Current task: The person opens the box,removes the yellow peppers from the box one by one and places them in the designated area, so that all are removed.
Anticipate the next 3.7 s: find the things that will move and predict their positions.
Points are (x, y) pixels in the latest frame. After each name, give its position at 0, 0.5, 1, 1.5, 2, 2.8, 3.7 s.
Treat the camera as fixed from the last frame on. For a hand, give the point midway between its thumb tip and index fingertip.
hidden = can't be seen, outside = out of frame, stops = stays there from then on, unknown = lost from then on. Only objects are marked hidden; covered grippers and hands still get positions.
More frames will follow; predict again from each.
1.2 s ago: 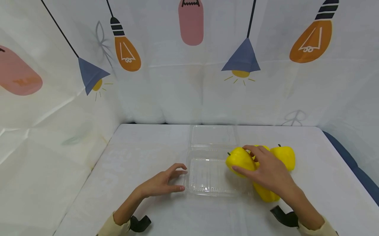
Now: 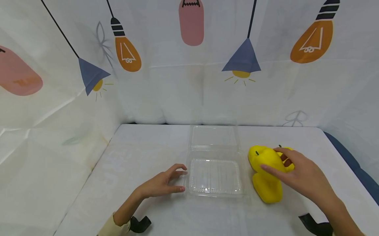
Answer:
yellow bell pepper: (268, 163) (276, 167) (286, 172) (291, 175) (296, 179) (297, 186) (293, 188)
right hand: (272, 161) (282, 165) (293, 169) (300, 171) (305, 177) (304, 182) (299, 184)

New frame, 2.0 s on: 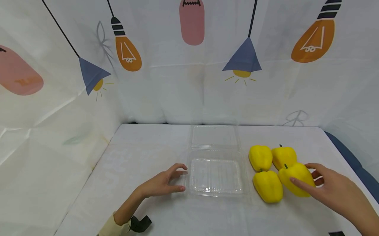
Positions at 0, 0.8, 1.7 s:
yellow bell pepper: (297, 179) (298, 186) (294, 187)
right hand: (306, 177) (304, 182) (300, 184)

